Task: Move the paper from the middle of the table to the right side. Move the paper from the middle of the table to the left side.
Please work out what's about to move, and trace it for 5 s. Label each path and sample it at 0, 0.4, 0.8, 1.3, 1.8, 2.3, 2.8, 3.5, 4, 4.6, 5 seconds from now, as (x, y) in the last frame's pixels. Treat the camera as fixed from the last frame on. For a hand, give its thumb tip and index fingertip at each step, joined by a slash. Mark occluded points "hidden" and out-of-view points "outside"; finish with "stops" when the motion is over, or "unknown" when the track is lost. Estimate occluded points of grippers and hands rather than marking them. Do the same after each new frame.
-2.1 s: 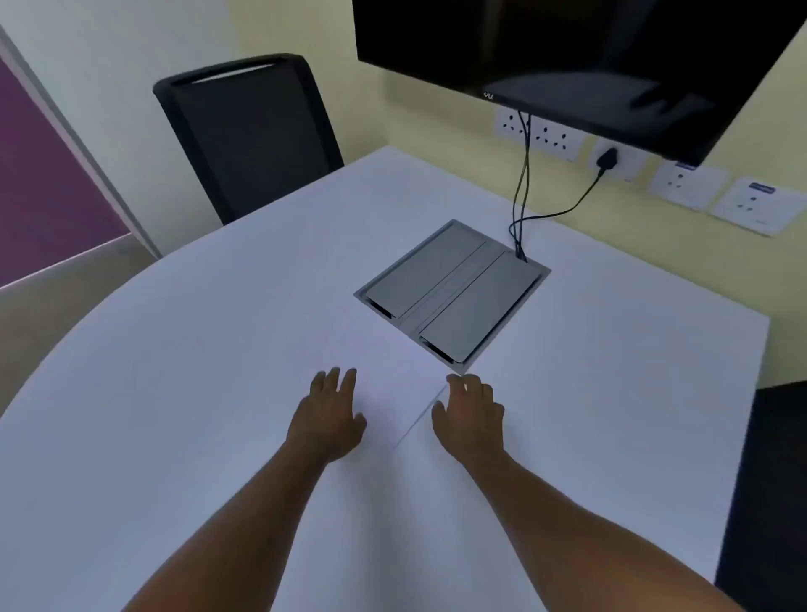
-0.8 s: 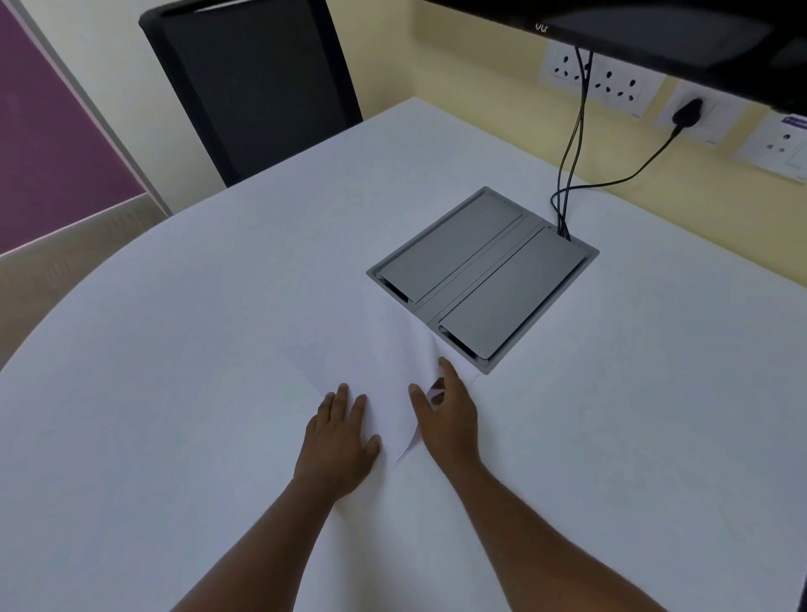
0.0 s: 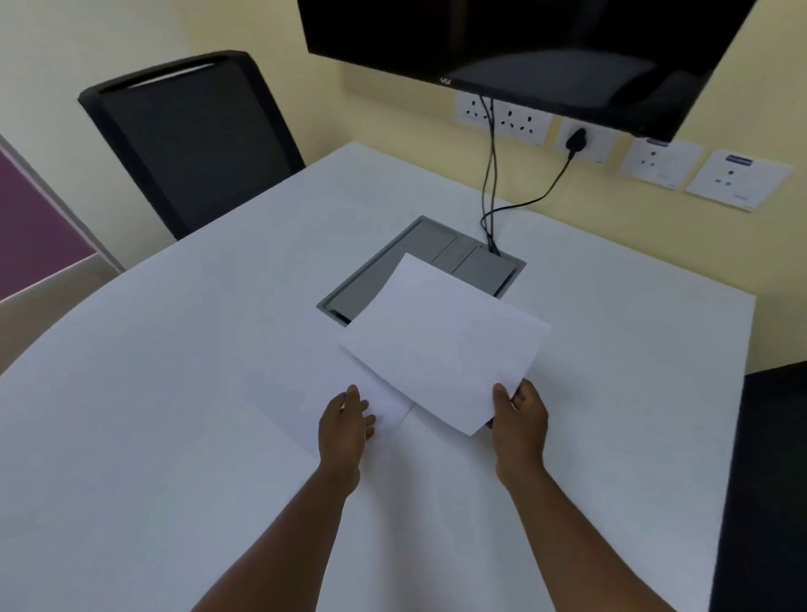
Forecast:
white paper sheet: (444, 341) (494, 357) (578, 376) (598, 393) (597, 396) (601, 402) stops
white paper sheet: (318, 394) (318, 394) (318, 394) (318, 394) (318, 394) (318, 394) (318, 394) (332, 391) (333, 391) (277, 419) (168, 505)
left hand: (352, 389)/(354, 393) (424, 381)/(433, 390) (507, 387)/(515, 394) (536, 398)/(543, 406) (538, 406)/(542, 418) (517, 399)/(520, 422) (388, 403)/(381, 404) (346, 440)/(319, 422) (344, 441)/(311, 419) (164, 461)/(144, 451) outside/(20, 572)
right hand: (496, 387)/(493, 381) (565, 397)/(566, 392) (655, 414)/(652, 412) (679, 434)/(675, 438) (681, 437)/(685, 435) (658, 427)/(661, 421) (441, 406)/(444, 386) (367, 409)/(385, 375) (373, 419)/(369, 426) (356, 417)/(353, 429) (268, 463)/(267, 481)

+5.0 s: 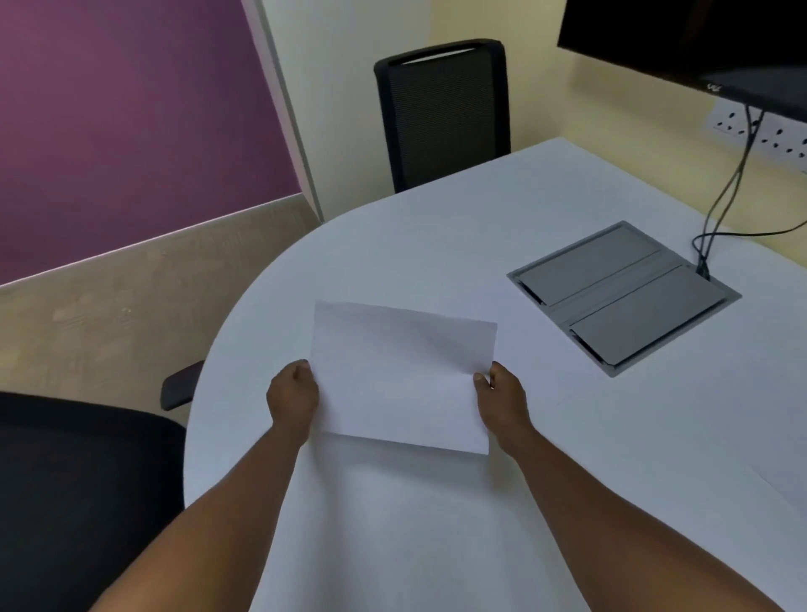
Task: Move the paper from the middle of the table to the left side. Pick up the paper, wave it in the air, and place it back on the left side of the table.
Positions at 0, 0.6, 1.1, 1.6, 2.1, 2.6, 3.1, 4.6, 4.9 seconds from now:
white paper sheet: (401, 376) (327, 428) (311, 437) (321, 436) stops
white paper sheet: (533, 350) (533, 350) (533, 350) (533, 350) (533, 350) (533, 350) (533, 350) (452, 308) (346, 339)
left hand: (301, 371)/(314, 378) (237, 452)/(239, 447) (220, 475)/(222, 470) (223, 472)/(226, 468) (281, 409)/(285, 409) (458, 395)/(453, 385) (514, 403)/(490, 366) (376, 381)/(380, 402) (247, 475)/(255, 467)
right hand: (481, 376)/(478, 388) (391, 391)/(394, 389) (379, 402)/(379, 399) (395, 393)/(397, 379) (461, 372)/(465, 359) (555, 377)/(578, 350) (569, 384)/(594, 361) (535, 364)/(530, 352) (458, 430)/(445, 421)

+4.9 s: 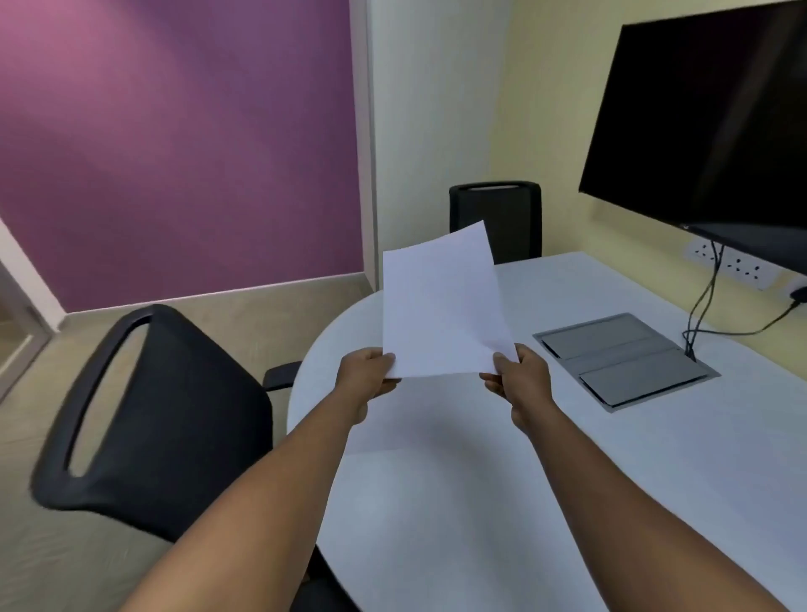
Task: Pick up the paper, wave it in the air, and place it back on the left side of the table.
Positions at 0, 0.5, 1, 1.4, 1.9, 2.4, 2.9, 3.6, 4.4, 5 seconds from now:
white paper sheet: (444, 307) (344, 267) (191, 246) (68, 240) (17, 234) (65, 193) (140, 180) (234, 180) (342, 191) (408, 183)
left hand: (390, 358)/(392, 357) (276, 325)/(285, 319) (103, 319)/(110, 312) outside outside outside (69, 204)/(73, 202) (186, 185)/(190, 185) (312, 173)/(315, 173) (380, 187)/(384, 190)
right hand: (499, 355)/(493, 347) (409, 306)/(405, 306) (267, 278)/(265, 292) (134, 269)/(130, 275) (63, 250)/(59, 258) (95, 219)/(96, 227) (156, 206)/(161, 210) (239, 186)/(237, 182) (364, 186)/(363, 184) (418, 195)/(415, 198)

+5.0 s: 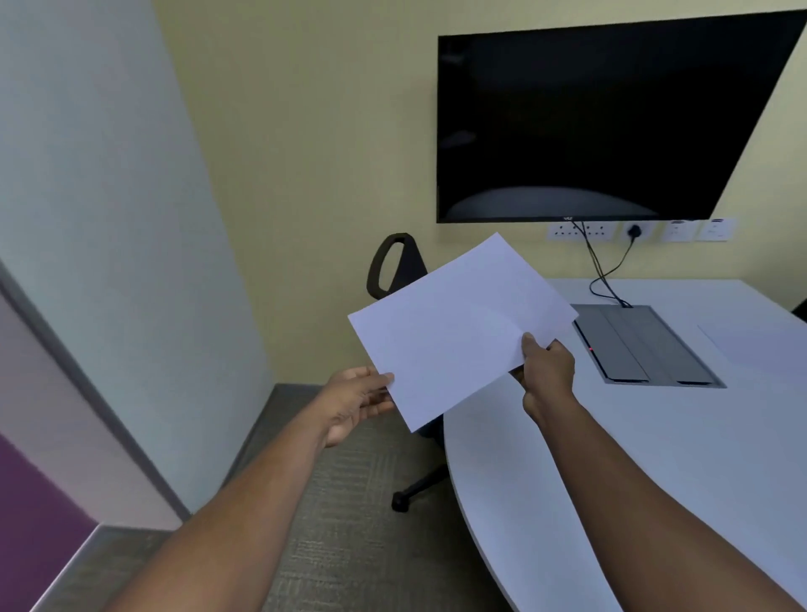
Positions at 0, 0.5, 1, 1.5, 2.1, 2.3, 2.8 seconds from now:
white paper sheet: (459, 329) (496, 273) (517, 294) (506, 327) (500, 342) (501, 347) (502, 351)
left hand: (393, 377)/(393, 376) (427, 290)/(429, 289) (458, 300)/(459, 301) (458, 330)/(462, 326) (455, 348)/(458, 344) (456, 350)/(460, 353) (456, 353)/(461, 354)
right hand: (525, 337)/(523, 346) (556, 298)/(556, 309) (575, 317)/(580, 323) (558, 347)/(557, 351) (548, 361)/(545, 364) (547, 363)/(544, 367) (549, 371)/(549, 376)

